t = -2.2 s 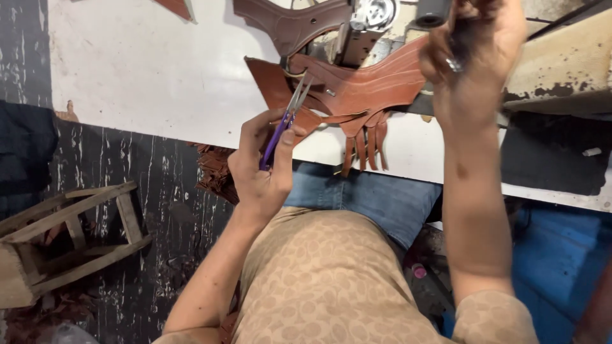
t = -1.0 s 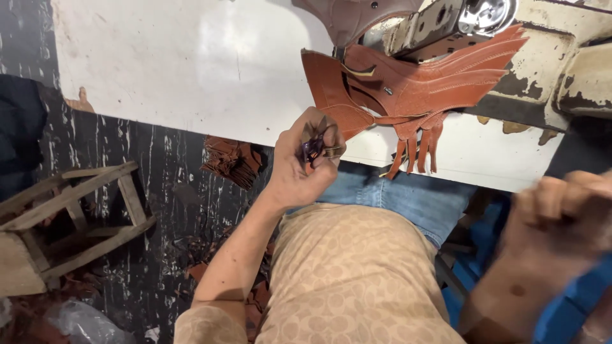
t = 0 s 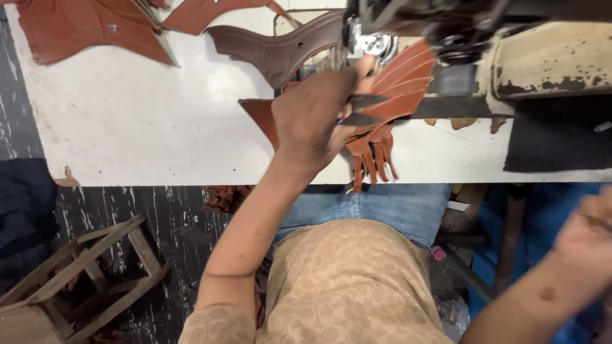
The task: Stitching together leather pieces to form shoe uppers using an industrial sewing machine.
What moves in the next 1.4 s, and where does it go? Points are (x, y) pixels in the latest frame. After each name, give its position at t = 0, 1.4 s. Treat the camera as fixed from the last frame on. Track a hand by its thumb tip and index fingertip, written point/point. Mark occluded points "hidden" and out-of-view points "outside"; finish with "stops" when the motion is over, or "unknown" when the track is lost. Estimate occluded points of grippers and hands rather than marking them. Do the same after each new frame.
purple thread snips: (354, 113) (352, 142)
left hand: (362, 86)/(356, 77) (363, 135)/(358, 113)
right hand: outside/(605, 224) (359, 195)/(348, 186)

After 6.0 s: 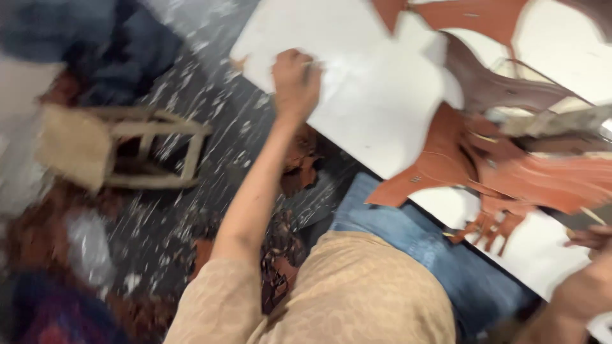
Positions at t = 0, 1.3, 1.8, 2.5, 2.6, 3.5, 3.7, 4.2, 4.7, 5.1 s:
tan leather shoe upper with embossed panel: (438, 164) (432, 168) (451, 205) (468, 185) (469, 185) (467, 182) (471, 177) stops
left hand: (318, 68)/(311, 63) (444, 156)/(449, 144) (465, 183)/(472, 174) (477, 187)/(484, 188) (478, 188)/(484, 189) (482, 180)/(483, 164) (490, 180)/(491, 162) (488, 181)/(489, 166) (489, 179)/(487, 167) (491, 189)/(490, 179)
right hand: outside/(591, 203) (479, 192)/(478, 177) (500, 194)/(509, 186) (479, 207)/(500, 209) (480, 209)/(504, 211) (578, 213)/outside (495, 195)/(520, 176) (509, 193)/(516, 183) (502, 193)/(525, 191) (499, 195)/(513, 195)

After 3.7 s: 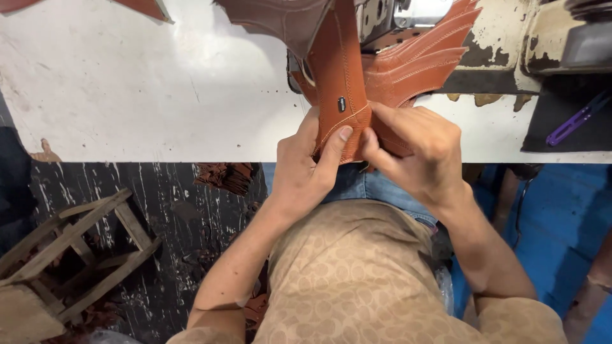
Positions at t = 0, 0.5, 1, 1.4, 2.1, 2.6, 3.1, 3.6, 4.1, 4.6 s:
tan leather shoe upper with embossed panel: (346, 115) (346, 117) (350, 117) (351, 115) (354, 115) (369, 124) (314, 97) (361, 48) (364, 31) (363, 21)
left hand: (345, 129)/(340, 103) (345, 131)/(343, 106) (344, 128)/(339, 111) (355, 135)/(349, 122) (341, 123)/(334, 108) (346, 134)/(336, 117) (302, 94)/(303, 68) outside (347, 8)/outside (363, 34)/outside
right hand: (365, 134)/(372, 101) (376, 121)/(374, 109) (365, 132)/(380, 121) (371, 127)/(382, 121) (409, 149)/(403, 147) (378, 156)/(398, 164) (504, 57)/(522, 40) (414, 10)/outside (431, 54)/(444, 56) (408, 59)/(420, 58)

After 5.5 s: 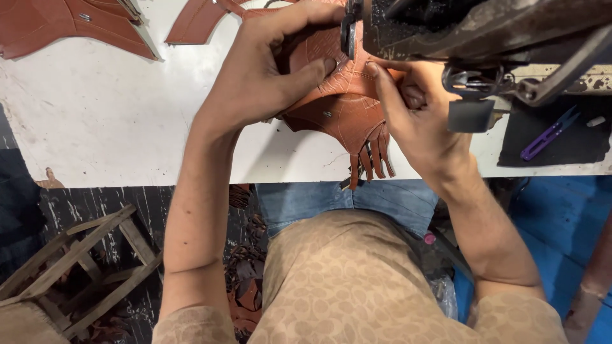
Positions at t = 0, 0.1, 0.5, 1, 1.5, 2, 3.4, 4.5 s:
tan leather shoe upper with embossed panel: (337, 65) (337, 68) (341, 55) (351, 47) (412, 54) (343, 73) (339, 39) (354, 68)
left hand: (322, 69)/(338, 18) (321, 70)/(337, 19) (319, 71)/(333, 30) (334, 45)/outside (415, 45)/(437, 0) (332, 64)/(346, 36) (328, 33)/(337, 17) (337, 76)/(327, 35)
right hand: (377, 74)/(381, 68) (374, 74)/(379, 69) (371, 97)/(389, 64) (393, 49)/(388, 38) (397, 54)/(392, 52) (379, 63)/(385, 54) (413, 36)/(391, 23) (364, 94)/(376, 51)

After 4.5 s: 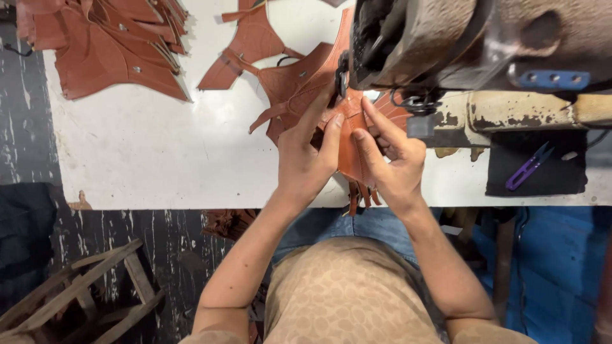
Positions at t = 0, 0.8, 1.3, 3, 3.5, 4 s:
tan leather shoe upper with embossed panel: (350, 113) (343, 91) (333, 94) (321, 63) (322, 66) (257, 57)
left hand: (336, 119)/(328, 87) (328, 44)/(316, 7) (313, 102)/(333, 81) (338, 94)/(342, 70) (349, 95)/(349, 75) (263, 81)/(255, 62)
right hand: (359, 133)/(368, 99) (357, 128)/(373, 90) (399, 103)/(403, 109) outside unknown

